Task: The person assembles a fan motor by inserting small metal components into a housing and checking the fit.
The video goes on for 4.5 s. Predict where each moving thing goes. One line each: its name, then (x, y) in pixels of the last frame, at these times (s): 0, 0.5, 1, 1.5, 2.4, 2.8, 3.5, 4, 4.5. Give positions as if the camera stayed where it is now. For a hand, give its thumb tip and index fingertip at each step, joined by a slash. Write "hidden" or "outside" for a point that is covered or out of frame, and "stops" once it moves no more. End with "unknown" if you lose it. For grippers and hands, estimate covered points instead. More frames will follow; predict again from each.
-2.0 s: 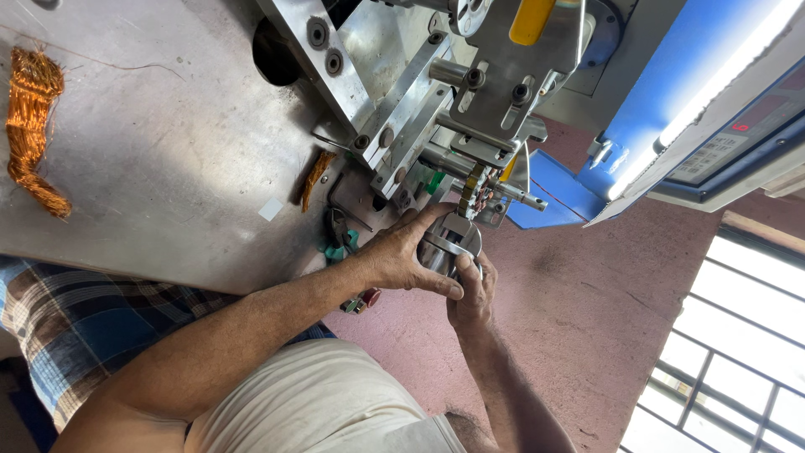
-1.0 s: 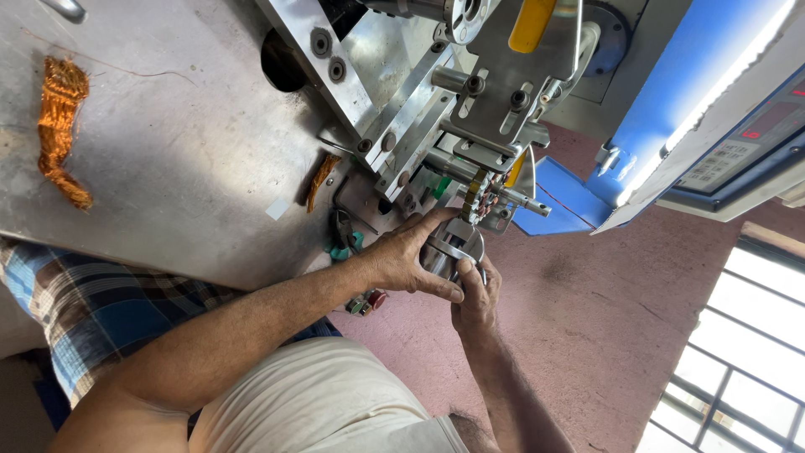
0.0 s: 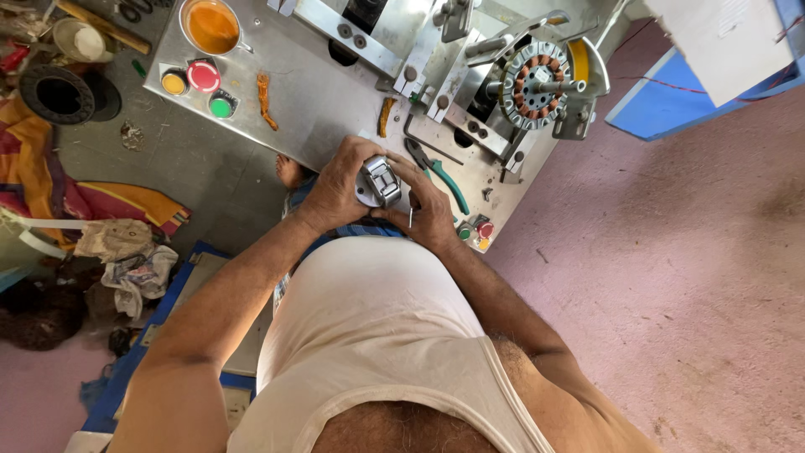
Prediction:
steel winding head with round flange: (380, 182) (376, 180) (377, 181) (380, 180) (379, 177) (380, 179) (377, 174) (377, 165) (368, 164)
small silver hex key: (411, 215) (402, 216) (415, 221) (421, 208) (399, 185) (398, 188) (405, 174) (431, 158) (408, 145)
left hand: (391, 203)/(382, 149) (386, 200)/(389, 155) (378, 199)/(395, 160) (386, 216)/(394, 148) (385, 214)/(387, 143) (382, 203)/(389, 142) (372, 202)/(400, 148) (385, 190)/(387, 136) (383, 195)/(356, 121)
right hand: (374, 217)/(391, 164) (369, 212)/(389, 164) (386, 217)/(407, 181) (416, 212)/(415, 199) (398, 193)/(401, 183) (391, 196)/(392, 188) (406, 189)/(402, 184) (419, 162)/(423, 145) (394, 150)/(394, 133)

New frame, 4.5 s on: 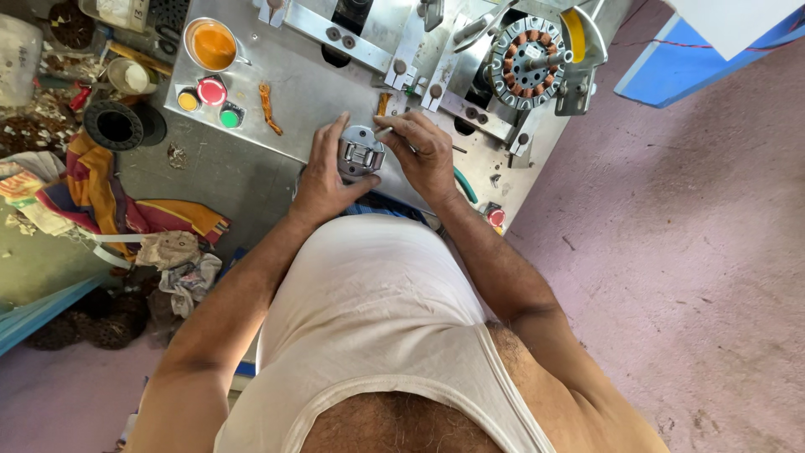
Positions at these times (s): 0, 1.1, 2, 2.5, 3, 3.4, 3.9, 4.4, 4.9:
small silver hex key: (392, 131) (380, 137) (368, 127) (386, 139) (388, 139) (388, 140) (391, 134) (396, 138) (410, 142)
left hand: (378, 184)/(344, 114) (369, 164)/(350, 111) (369, 170)/(360, 117) (371, 167)/(362, 114) (372, 169)/(362, 114) (372, 170)/(364, 115) (388, 181)/(373, 111) (373, 155)/(371, 130) (372, 141)/(369, 134)
right hand: (380, 137)/(377, 120) (379, 147)/(377, 134) (381, 129)/(367, 125) (377, 147)/(379, 139) (376, 149)/(375, 137) (376, 150)/(380, 137) (384, 144)/(385, 121) (383, 147)/(388, 131) (411, 150)/(417, 133)

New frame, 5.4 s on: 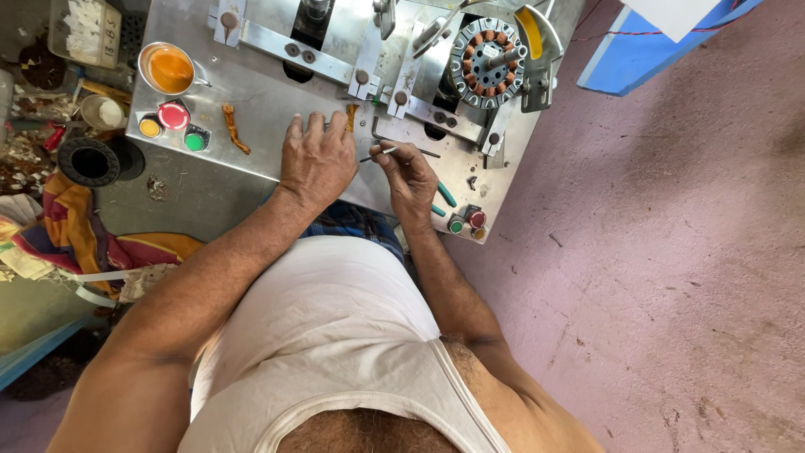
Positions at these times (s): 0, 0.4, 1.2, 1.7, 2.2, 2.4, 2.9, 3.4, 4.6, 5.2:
steel winding head with round flange: hidden (340, 161) (335, 157) (332, 147) (328, 137) (327, 132) (358, 160) (347, 156) (361, 156) (355, 161)
small silver hex key: (380, 154) (367, 145) (359, 130) (376, 142) (418, 143) (426, 163) (486, 180) (520, 177) (373, 178) (376, 180)
short copper wire bundle: (351, 116) (351, 116) (351, 116) (351, 116) (351, 116) (351, 116) (351, 116) (351, 116) (361, 118) (366, 131)
left hand: (342, 141)/(334, 151) (340, 185)/(350, 129) (339, 185)/(345, 130) (347, 146)/(347, 143) (385, 156)/(383, 146) (406, 157)/(403, 150) (360, 175)/(372, 151) (328, 167)/(347, 143) (367, 183)/(365, 125) (376, 187)/(361, 135)
right hand: (381, 160)/(384, 147) (364, 152)/(365, 138) (353, 147)/(351, 131) (383, 148)/(386, 135) (409, 153)/(409, 149) (410, 164)/(408, 165) (487, 182)/(489, 180) (513, 182)/(516, 174) (367, 179)/(368, 167) (367, 179)/(365, 174)

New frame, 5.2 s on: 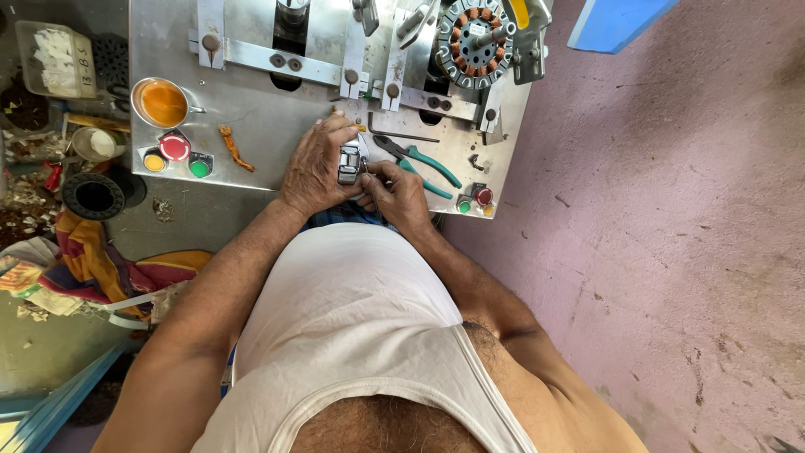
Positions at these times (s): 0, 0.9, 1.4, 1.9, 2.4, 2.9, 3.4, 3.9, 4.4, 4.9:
small silver hex key: (375, 176) (378, 157) (380, 145) (376, 151) (374, 151) (369, 142) (380, 147) (376, 157) (356, 203) (358, 201)
left hand: (376, 183)/(353, 134) (361, 176)/(353, 133) (364, 176)/(352, 133) (369, 182)/(359, 134) (362, 181)/(351, 136) (362, 181)/(352, 136) (362, 180)/(350, 134) (360, 179)/(349, 134) (365, 180)/(347, 131) (365, 186)/(346, 129)
right hand: (365, 176)/(363, 172) (382, 156)/(374, 148) (372, 161)/(373, 153) (369, 168)/(379, 144) (365, 163)/(366, 151) (363, 161)/(362, 148) (367, 160)/(364, 139) (363, 158)/(362, 148) (359, 181)/(345, 164) (358, 202)/(349, 195)

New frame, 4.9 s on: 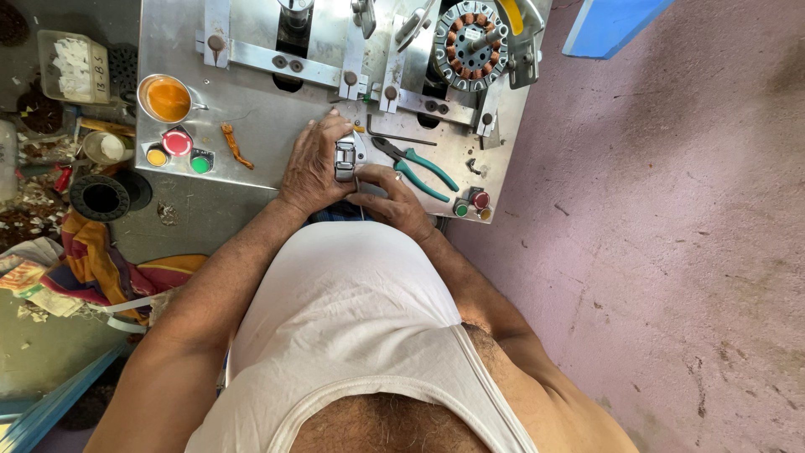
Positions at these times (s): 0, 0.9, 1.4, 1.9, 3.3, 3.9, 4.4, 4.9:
steel winding head with round flange: (348, 156) (363, 147) (413, 162) (583, 157) (477, 162) (333, 218) (314, 218) (333, 178)
round steel base disc: hidden (336, 151) (367, 137) stops
small silver hex key: (360, 201) (398, 177) hidden hidden hidden (417, 158) (424, 159) (361, 194)
left hand: (367, 187)/(350, 130) (386, 179)/(351, 106) (384, 114)/(414, 120) (444, 156)/(451, 155) (457, 120)/(465, 146) (307, 148)/(331, 192) (282, 146)/(325, 191) (289, 106)/(335, 139)
right hand: (360, 203)/(351, 194) (378, 198)/(394, 128) (415, 188)/(414, 121) (590, 179)/(582, 133) (479, 192)/(496, 129) (425, 172)/(428, 161) (425, 173)/(431, 168) (391, 209)/(373, 186)

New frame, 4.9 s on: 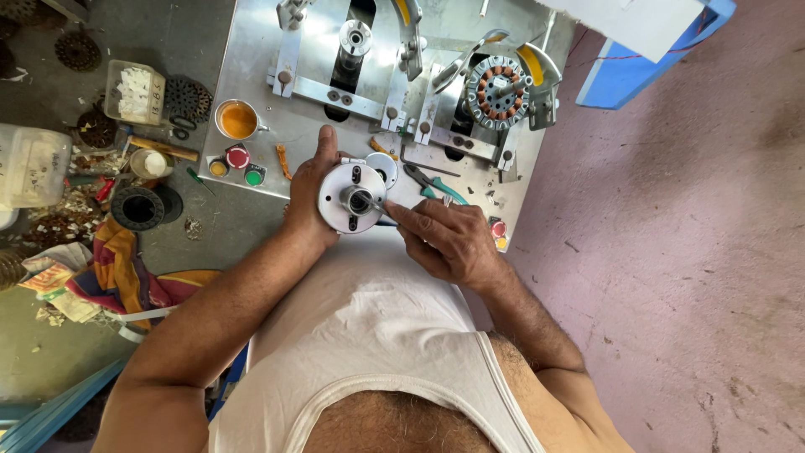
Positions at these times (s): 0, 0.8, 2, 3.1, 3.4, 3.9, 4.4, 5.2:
steel winding head with round flange: (352, 198) (346, 178) (359, 215) (356, 210) (355, 210) (353, 206) stops
small silver hex key: (380, 210) (378, 211) (408, 215) (393, 190) (388, 180) (386, 189) (383, 196) (387, 181)
left hand: (321, 132)/(357, 164) (274, 119)/(331, 144) (336, 147)/(365, 179) (330, 152)/(365, 178) (330, 151)/(367, 176) (331, 148)/(362, 170) stops
right hand: (405, 226)/(392, 203) (381, 240)/(376, 194) (400, 226)/(410, 212) (375, 220)/(372, 192) (373, 218)/(369, 186) (373, 206)/(368, 176) (368, 209)/(362, 182) (389, 191)/(386, 169)

